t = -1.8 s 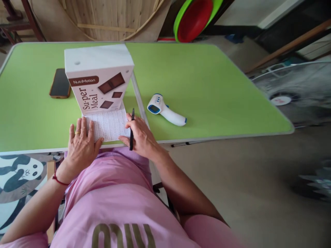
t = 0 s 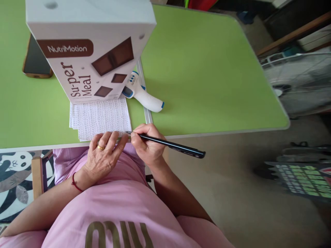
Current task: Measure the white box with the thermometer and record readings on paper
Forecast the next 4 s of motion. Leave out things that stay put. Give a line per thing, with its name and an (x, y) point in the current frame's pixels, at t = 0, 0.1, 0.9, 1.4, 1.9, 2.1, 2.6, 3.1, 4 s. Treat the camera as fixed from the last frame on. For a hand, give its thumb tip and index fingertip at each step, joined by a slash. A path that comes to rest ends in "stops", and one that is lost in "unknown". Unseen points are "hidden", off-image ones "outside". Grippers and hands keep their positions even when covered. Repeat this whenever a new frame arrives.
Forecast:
left hand: (119, 144)/(126, 136) (119, 143)/(126, 136) (118, 143)/(125, 136) (118, 143)/(125, 136) (118, 143)/(125, 136) (118, 142)/(125, 135) (112, 144)/(121, 137) stops

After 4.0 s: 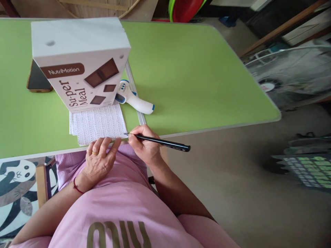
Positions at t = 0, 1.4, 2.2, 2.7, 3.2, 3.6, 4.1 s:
white NutriMotion box: (84, 70) (88, 80) (89, 79) (83, 71) (89, 76) (101, 85) (106, 83)
black pen: (158, 141) (151, 101) (105, 120) (109, 120) stops
white and blue infrared thermometer: (134, 100) (134, 100) (134, 100) (141, 84) (106, 132) (116, 146) (123, 153)
left hand: (111, 147)/(120, 140) (78, 111)/(66, 82) (82, 102)/(68, 79) (81, 100)/(67, 84) (82, 104)/(77, 89) (90, 121)/(84, 95) (93, 124)/(88, 95)
right hand: (128, 134)/(132, 139) (146, 95)/(144, 85) (118, 117)/(117, 107) (130, 94)/(135, 88) (98, 131)/(99, 131) (104, 147)/(107, 148) (103, 157)/(111, 154)

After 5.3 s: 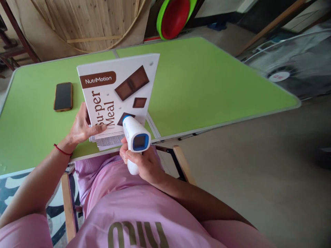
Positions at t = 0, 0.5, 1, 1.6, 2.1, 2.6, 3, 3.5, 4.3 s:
white NutriMotion box: (118, 95) (118, 95) (108, 90) (99, 85) stops
black pen: (120, 126) (120, 126) (120, 126) (120, 126) (121, 125) (126, 123) (183, 136) (172, 137) (170, 139)
white and blue infrared thermometer: (135, 141) (135, 141) (137, 133) (146, 102) (153, 103) stops
right hand: (121, 152)/(127, 157) (122, 153)/(126, 156) (126, 143)/(129, 145) (143, 108)/(145, 99) (134, 118)/(132, 117) (138, 124)/(137, 126) (151, 130)/(151, 131) (139, 137)/(144, 141) (139, 138)/(145, 143)

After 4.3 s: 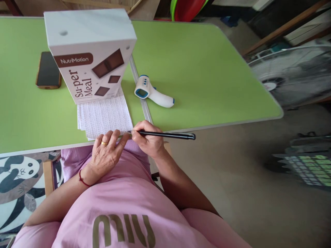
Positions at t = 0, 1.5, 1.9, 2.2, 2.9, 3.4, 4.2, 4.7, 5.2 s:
black pen: (162, 134) (164, 135) (168, 135) (165, 135) (167, 134) (165, 134) (171, 134) (119, 119) (115, 115)
white and blue infrared thermometer: (153, 94) (153, 94) (153, 94) (153, 94) (153, 94) (153, 94) (153, 94) (153, 94) (147, 92)
left hand: (118, 141)/(126, 135) (118, 141)/(127, 135) (119, 141)/(126, 135) (118, 141)/(126, 135) (118, 141)/(126, 135) (118, 141)/(126, 135) (118, 143)/(125, 136) (99, 138)/(100, 139) (91, 95)/(85, 69)
right hand: (130, 130)/(135, 136) (132, 130)/(137, 135) (134, 130)/(138, 135) (134, 129)/(138, 135) (133, 130)/(137, 134) (133, 129)/(137, 135) (142, 121)/(143, 119) (135, 113)/(128, 111) (144, 101)/(147, 89)

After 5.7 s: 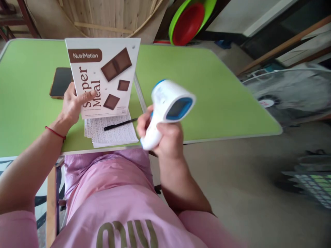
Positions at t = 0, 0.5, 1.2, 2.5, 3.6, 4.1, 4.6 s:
white NutriMotion box: (111, 84) (119, 90) (119, 91) (113, 87) (103, 79) stops
black pen: (121, 124) (121, 124) (121, 124) (121, 124) (121, 124) (121, 125) (175, 146)
white and blue infrared thermometer: (165, 112) (129, 131) (127, 135) (142, 132) (148, 106) (155, 109) (155, 109)
right hand: (147, 121)/(142, 114) (113, 143)/(116, 136) (110, 143)/(112, 142) (124, 141)/(126, 138) (146, 111)/(145, 103) (134, 122)/(130, 125) (141, 140)/(143, 142)

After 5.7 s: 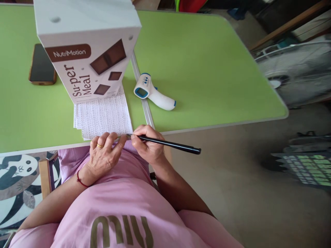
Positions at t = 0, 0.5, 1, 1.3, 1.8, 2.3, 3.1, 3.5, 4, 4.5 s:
black pen: (164, 143) (165, 143) (166, 142) (168, 142) (167, 143) (171, 143) (170, 143) (168, 143) stops

